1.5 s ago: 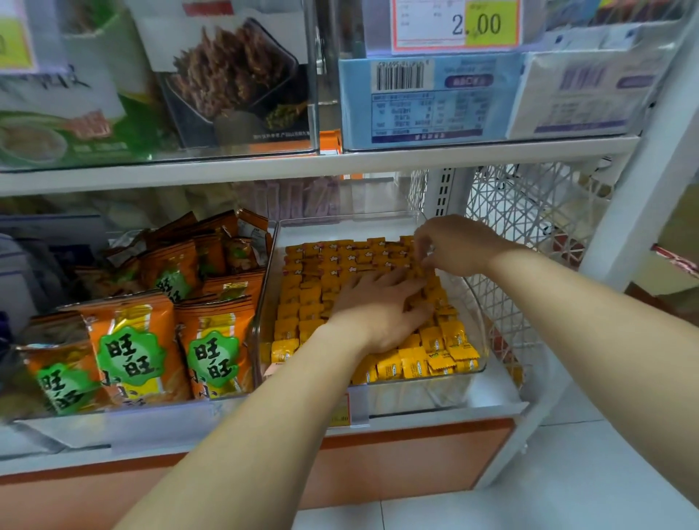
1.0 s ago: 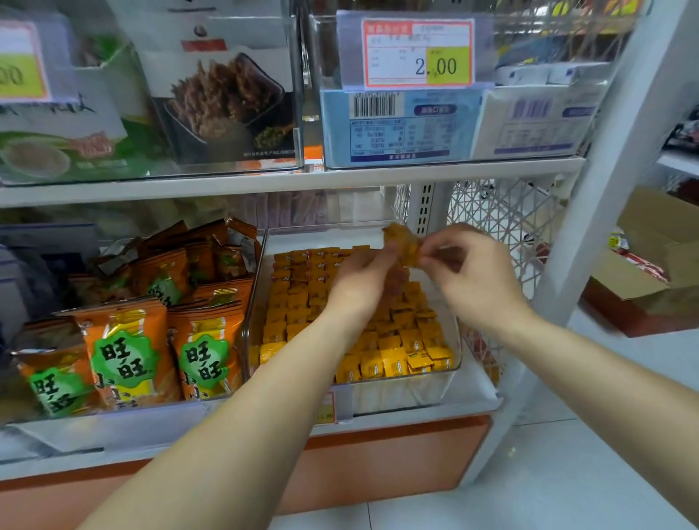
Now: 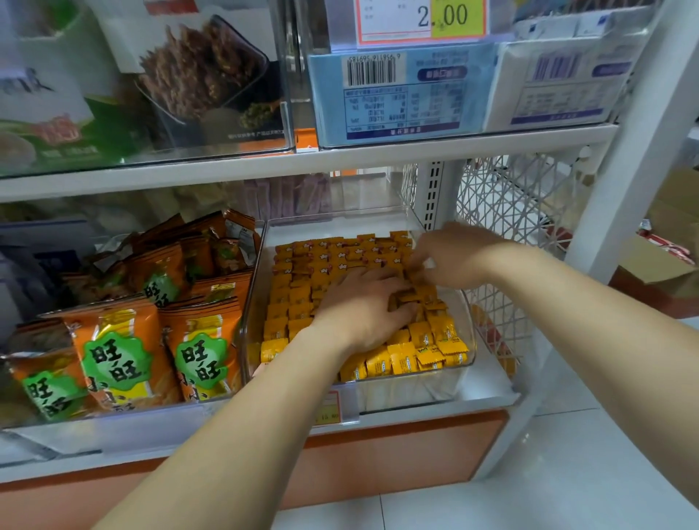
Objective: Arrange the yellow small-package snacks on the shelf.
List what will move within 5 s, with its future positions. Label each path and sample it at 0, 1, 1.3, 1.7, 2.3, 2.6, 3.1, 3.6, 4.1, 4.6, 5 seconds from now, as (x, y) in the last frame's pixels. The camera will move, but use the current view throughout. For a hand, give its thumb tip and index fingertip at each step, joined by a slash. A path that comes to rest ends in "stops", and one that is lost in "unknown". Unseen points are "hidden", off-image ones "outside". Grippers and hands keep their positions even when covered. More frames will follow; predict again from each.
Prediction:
small yellow snack packet: hidden (444, 241) (400, 248) (426, 235) (413, 263) hidden hidden hidden hidden hidden hidden
small yellow snack packet: hidden hidden hidden hidden hidden hidden (403, 231) (389, 241) (405, 257) hidden hidden
left hand: (416, 302)/(412, 279) (424, 299)/(420, 279) (409, 255)/(391, 245) (420, 275)/(403, 246) (416, 320)/(411, 288) (409, 327)/(406, 292) (379, 279)/(380, 268) (396, 258)/(384, 242) (396, 304)/(386, 290) (405, 309)/(393, 274) (400, 311)/(398, 283)
right hand: (416, 273)/(413, 275) (473, 227)/(469, 219) (415, 287)/(418, 279) (427, 228)/(434, 198) (408, 257)/(399, 257) (397, 277)/(393, 280) (426, 209)/(426, 209) (393, 230)/(390, 201) (406, 258)/(407, 237) (395, 273)/(413, 286) (399, 260)/(385, 264)

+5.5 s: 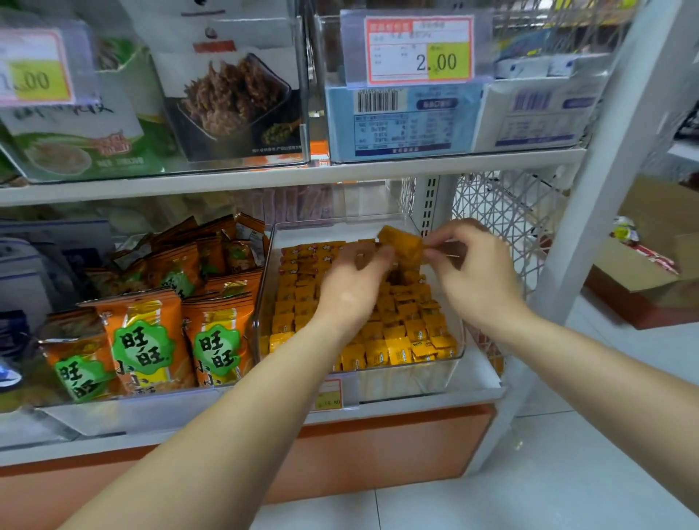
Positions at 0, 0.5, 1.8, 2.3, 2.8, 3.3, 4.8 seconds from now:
small yellow snack packet: (402, 245) (387, 244) hidden hidden hidden hidden hidden
small yellow snack packet: hidden hidden (377, 262) (365, 251) (387, 228) hidden hidden
left hand: (394, 245)/(383, 246) (393, 263)/(373, 242) (380, 303)/(380, 281) (369, 261)/(357, 249) (372, 287)/(366, 265) (363, 299)/(362, 278) (358, 275)/(346, 247)
right hand: (425, 250)/(422, 244) (388, 234)/(385, 211) (378, 242)/(378, 242) (378, 276)/(384, 268) (396, 226)/(403, 205) (389, 271)/(377, 271) (358, 240)/(356, 215)

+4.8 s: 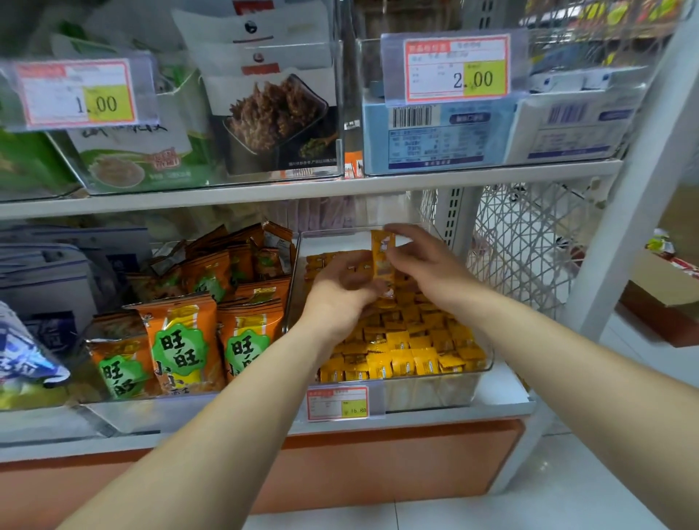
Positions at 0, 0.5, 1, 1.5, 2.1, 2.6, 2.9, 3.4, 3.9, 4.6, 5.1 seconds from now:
left hand: (384, 284)/(372, 256) (378, 313)/(369, 291) (374, 317)/(368, 292) (362, 293)/(355, 277) (382, 273)/(384, 260) (353, 318)/(350, 294) (353, 319)/(352, 298) (346, 311)/(345, 294) (349, 279)/(343, 262) (334, 313)/(331, 299) (333, 317)/(334, 302)
right hand: (384, 250)/(383, 225) (392, 273)/(381, 260) (364, 285)/(360, 280) (399, 242)/(397, 244) (368, 251)/(368, 226) (365, 281)/(358, 273) (344, 289)/(340, 283) (376, 236)/(374, 240) (368, 265)/(370, 257) (346, 271)/(343, 251) (328, 292)/(327, 281)

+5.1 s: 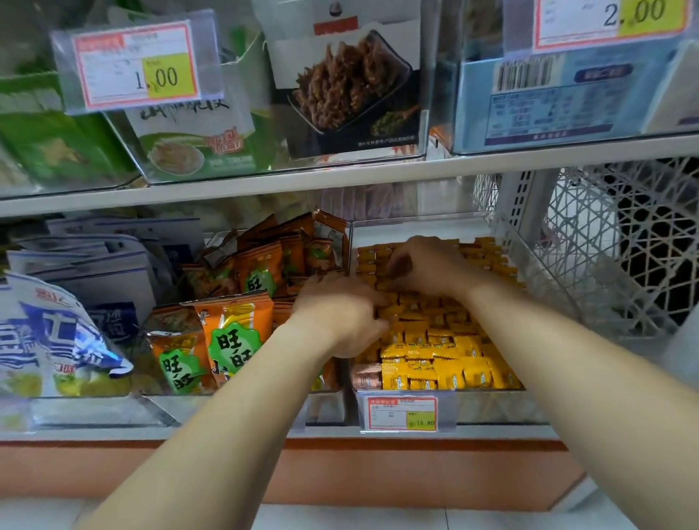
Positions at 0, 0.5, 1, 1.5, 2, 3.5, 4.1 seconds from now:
small yellow snack packet: hidden (385, 269) (412, 265) (405, 235) hidden hidden hidden
left hand: (392, 316)/(391, 299) (392, 316)/(390, 303) (408, 244)/(412, 260) (398, 275)/(381, 245) (365, 311)/(359, 285) (387, 266)/(373, 245) (358, 311)/(349, 279)
right hand: (383, 287)/(381, 275) (393, 257)/(389, 260) (430, 280)/(434, 282) (397, 236)/(413, 205) (384, 270)/(377, 259) (392, 237)/(398, 208) (361, 281)/(363, 282)

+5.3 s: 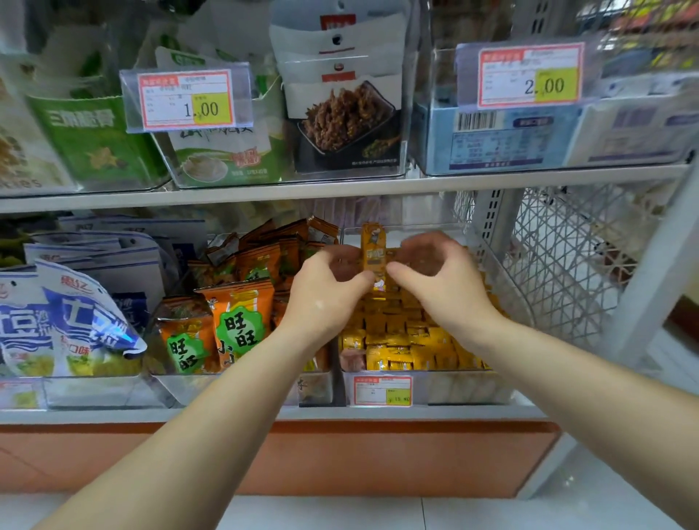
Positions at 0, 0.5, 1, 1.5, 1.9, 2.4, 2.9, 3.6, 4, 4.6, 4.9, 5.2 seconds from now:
small yellow snack packet: hidden hidden hidden (365, 296) (371, 269) (366, 252) (360, 283) hidden hidden hidden hidden hidden
small yellow snack packet: hidden hidden hidden hidden hidden hidden hidden (378, 285) (374, 254) (386, 259) (375, 289) hidden
left hand: (372, 270)/(358, 251) (352, 306)/(340, 274) (350, 306)/(341, 275) (350, 305)/(341, 275) (362, 243)/(357, 247) (352, 256)/(350, 244) (355, 314)/(344, 278) (354, 310)/(344, 273) (375, 249)/(364, 250) (361, 303)/(346, 265) (354, 307)/(343, 274) (358, 306)/(343, 275)
right hand: (386, 261)/(397, 244) (371, 265)/(382, 246) (349, 298)/(352, 295) (361, 285)/(359, 284) (377, 286)/(378, 282) (365, 262)/(394, 224) (359, 282)/(366, 256) (385, 264)/(385, 260) (386, 285)/(388, 279) (383, 260)/(395, 229) (384, 288)/(373, 264) (358, 306)/(361, 283)

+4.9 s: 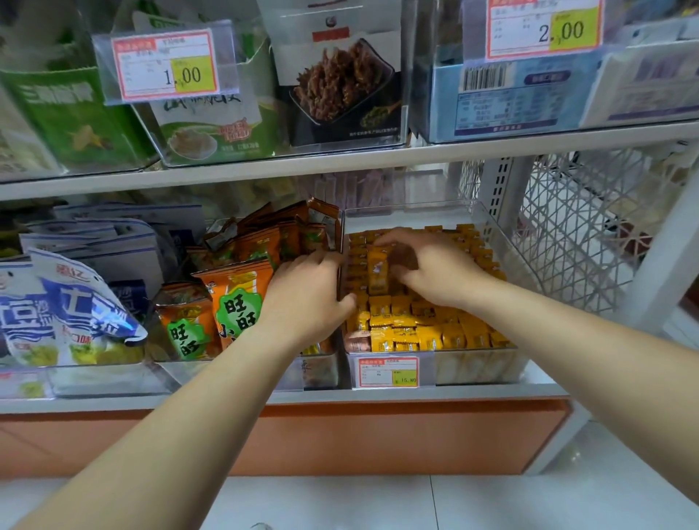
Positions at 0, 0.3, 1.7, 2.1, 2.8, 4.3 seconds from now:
small yellow snack packet: hidden hidden (378, 274) (401, 224) (376, 234) hidden
left hand: (357, 289)/(345, 255) (361, 288)/(344, 256) (386, 307)/(375, 297) (354, 267)/(371, 248) (380, 255)/(364, 222) (419, 315)/(395, 293)
right hand: (388, 268)/(375, 244) (360, 288)/(364, 264) (380, 265)/(376, 262) (422, 219)/(427, 217) (385, 218)/(387, 199) (411, 226)/(409, 230)

